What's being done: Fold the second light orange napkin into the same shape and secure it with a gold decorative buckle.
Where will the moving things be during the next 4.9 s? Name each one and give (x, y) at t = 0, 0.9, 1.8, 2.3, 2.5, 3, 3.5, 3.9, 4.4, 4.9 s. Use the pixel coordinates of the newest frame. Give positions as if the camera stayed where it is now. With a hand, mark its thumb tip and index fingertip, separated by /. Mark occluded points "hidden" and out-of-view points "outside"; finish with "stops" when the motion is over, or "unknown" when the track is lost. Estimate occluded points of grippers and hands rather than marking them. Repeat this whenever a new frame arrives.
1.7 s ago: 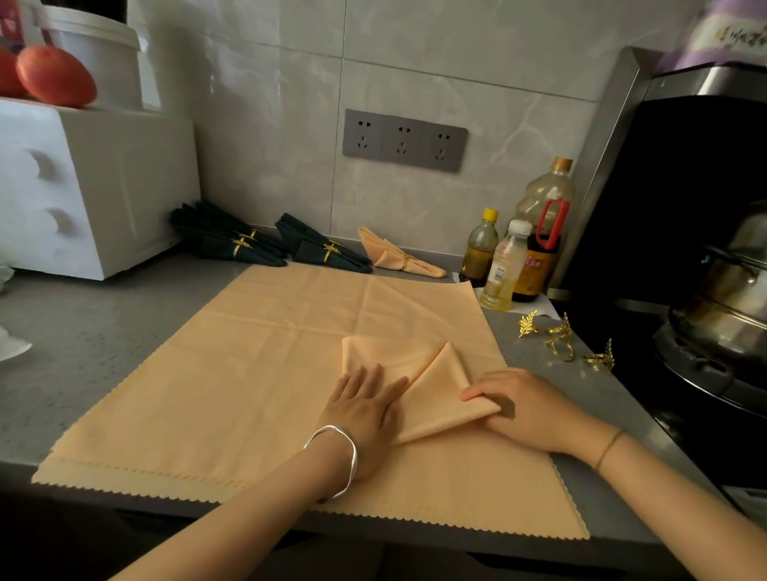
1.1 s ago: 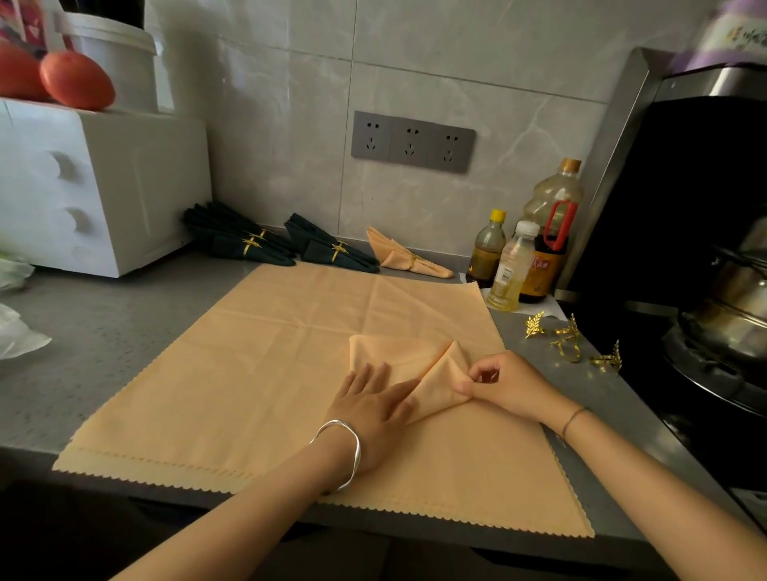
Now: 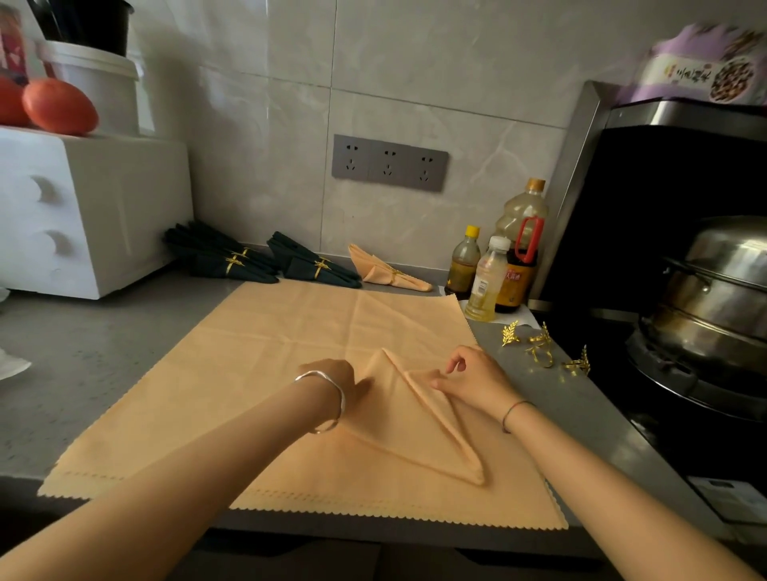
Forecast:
light orange cloth napkin: (405, 419) (429, 435) (424, 421) (423, 403) (427, 405) (432, 408) (421, 402) (430, 389) (412, 414) (417, 419)
left hand: (370, 376)/(337, 388) (414, 397)/(421, 366) (393, 469)/(403, 414) (398, 405)/(384, 406) (399, 393)/(388, 391) (415, 406)/(427, 379) (406, 397)/(423, 384) (414, 375)/(419, 340) (390, 465)/(413, 394) (404, 460)/(414, 403)
right hand: (431, 381)/(448, 372) (460, 412)/(444, 395) (454, 469)/(459, 451) (452, 443)/(470, 449) (447, 427)/(480, 443) (447, 427)/(436, 396) (446, 419)/(421, 381) (465, 401)/(435, 388) (425, 418)/(424, 424) (454, 407)/(446, 395)

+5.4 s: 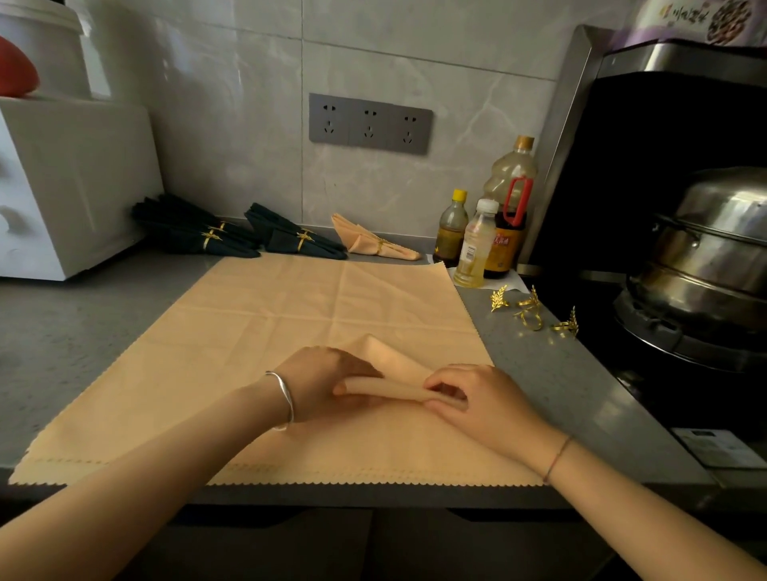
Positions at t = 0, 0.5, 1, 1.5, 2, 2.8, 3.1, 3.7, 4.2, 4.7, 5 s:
light orange cloth napkin: (395, 374) (401, 367) (407, 376) (426, 337) (428, 314) (419, 309) (431, 317) (423, 323) (433, 314) (423, 313) (412, 304)
gold leaf napkin buckle: (530, 319) (530, 319) (530, 319) (530, 319) (529, 310) (495, 304) (461, 314) (445, 324) (439, 311) (443, 319) (438, 313)
left hand: (377, 396)/(385, 377) (386, 334)/(362, 331) (405, 385)/(417, 344) (421, 341)/(434, 315) (428, 314)/(432, 291) (421, 310)/(422, 290) (439, 315)/(439, 298) (450, 334)/(456, 300) (445, 315)/(449, 287) (401, 302)/(374, 271) (386, 269)/(380, 277)
right hand: (424, 399)/(417, 387) (418, 376)/(426, 366) (415, 378)/(430, 364) (476, 322)/(480, 321) (515, 319)/(539, 300) (483, 325)/(487, 297) (446, 336)/(450, 304) (453, 333)/(454, 327) (475, 320)/(474, 315) (443, 338)/(448, 310) (428, 329)/(429, 306)

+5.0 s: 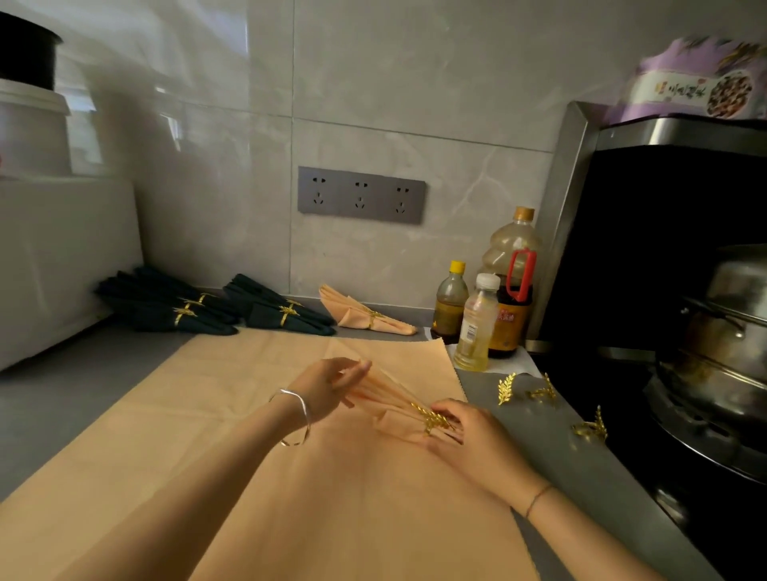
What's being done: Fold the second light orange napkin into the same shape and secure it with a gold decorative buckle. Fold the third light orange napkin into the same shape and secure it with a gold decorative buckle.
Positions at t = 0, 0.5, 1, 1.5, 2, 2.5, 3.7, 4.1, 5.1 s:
light orange cloth napkin: (399, 406) (358, 310) (353, 320) stops
gold leaf napkin buckle: (430, 418) (385, 317) (373, 321) stops
light orange cloth napkin: (330, 455) (330, 455) (330, 455) (330, 455) (330, 455) (330, 455) (330, 455) (330, 455) (274, 457)
left hand: (368, 362)/(363, 367) (313, 357)/(306, 341) (315, 364)/(308, 342) (314, 384)/(305, 359) (231, 359)/(229, 333) (207, 332)/(208, 315) (258, 474)/(275, 401) outside/(303, 546) outside
right hand: (419, 438)/(421, 405) (373, 329)/(377, 316) (367, 331)/(378, 311) (336, 385)/(344, 363) (289, 377)/(293, 354) (243, 355)/(247, 339) (303, 458)/(319, 412) outside outside

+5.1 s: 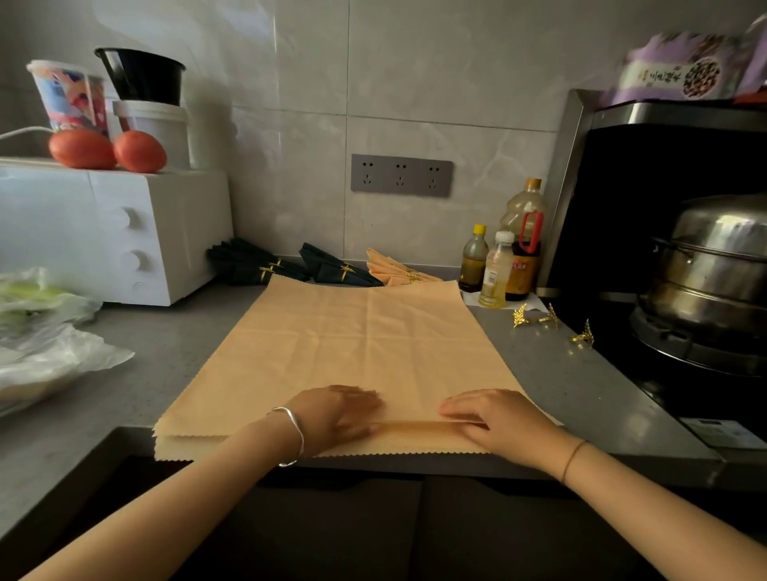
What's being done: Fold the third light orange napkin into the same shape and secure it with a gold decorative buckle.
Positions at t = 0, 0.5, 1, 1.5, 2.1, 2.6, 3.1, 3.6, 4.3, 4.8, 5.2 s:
light orange cloth napkin: (363, 350) (372, 361) (402, 409) (393, 395) (398, 391) (397, 369) (388, 365) (392, 364) (393, 377) (399, 380) (400, 385)
left hand: (380, 424)/(386, 397) (296, 354)/(288, 369) (309, 339)/(298, 346) (321, 312)/(317, 310) (332, 313)/(326, 295) (373, 363)/(371, 341) (359, 360)/(354, 339) (300, 349)/(281, 333) (291, 346)/(263, 327) stops
right hand: (453, 422)/(431, 407) (484, 376)/(512, 396) (524, 366)/(530, 379) (469, 326)/(481, 334) (463, 322)/(460, 309) (380, 352)/(372, 336) (399, 364)/(398, 343) (488, 365)/(490, 345) (366, 315)/(382, 313) (292, 318)/(294, 315) (286, 313)/(286, 314)

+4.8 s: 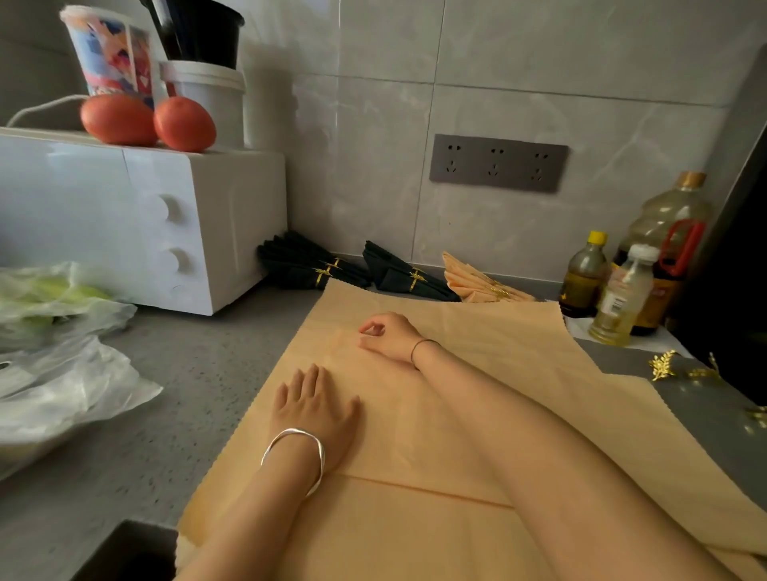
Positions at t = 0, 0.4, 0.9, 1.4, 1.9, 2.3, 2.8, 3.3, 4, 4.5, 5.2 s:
light orange cloth napkin: (467, 413) (464, 417) (458, 412) (468, 410) (495, 421) (507, 427) (507, 423) (508, 417) (497, 420) (496, 421) (509, 428)
left hand: (356, 387)/(322, 355) (354, 388)/(322, 355) (350, 387)/(343, 358) (351, 393)/(326, 356) (372, 415)/(370, 374) (393, 442)/(381, 399) (396, 409)/(392, 377) (401, 412)/(393, 376) (409, 415)/(390, 377) (483, 412)/(445, 370) (481, 410)/(479, 379)
right hand: (355, 341)/(356, 337) (347, 333)/(347, 334) (337, 334)/(338, 333) (342, 334)/(349, 334) (468, 444)/(453, 440) (498, 475)/(477, 463) (509, 483)/(483, 478) (418, 399)/(400, 370) (495, 357)/(490, 338) (511, 375)/(530, 356) (590, 388)/(609, 417)

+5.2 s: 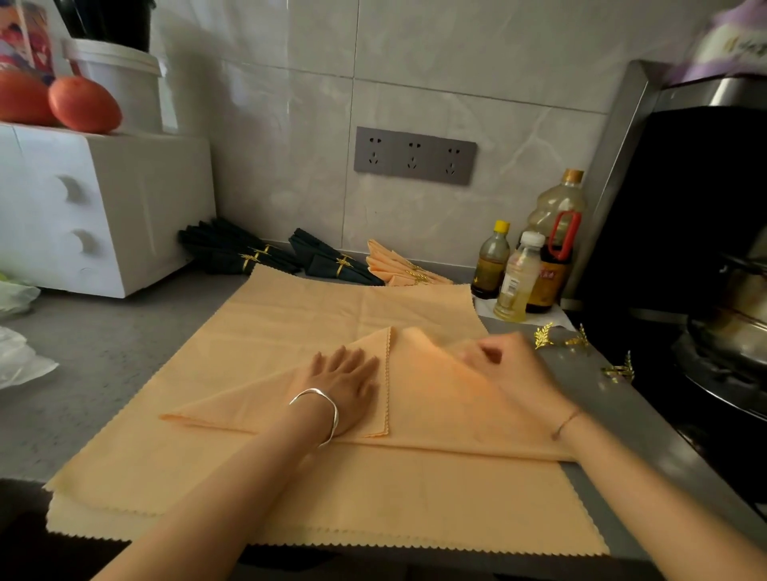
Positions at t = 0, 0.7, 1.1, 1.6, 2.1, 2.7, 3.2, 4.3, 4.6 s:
light orange cloth napkin: (395, 389) (394, 393) (397, 395) (401, 396) (405, 399) (390, 396) (384, 390) (367, 385) (371, 385)
left hand: (375, 375)/(378, 350) (391, 384)/(397, 358) (396, 389)/(396, 358) (396, 389)/(397, 359) (402, 394)/(406, 369) (402, 486)/(415, 423) (397, 491)/(409, 426) (405, 494)/(412, 411) (411, 498)/(411, 413)
right hand: (460, 351)/(471, 374) (394, 417)/(397, 435) (410, 347)/(400, 332) (477, 407)/(468, 374) (486, 460)/(465, 416) (481, 449)/(447, 418) (518, 356)/(516, 346) (400, 333)/(406, 319) (417, 386)/(402, 367)

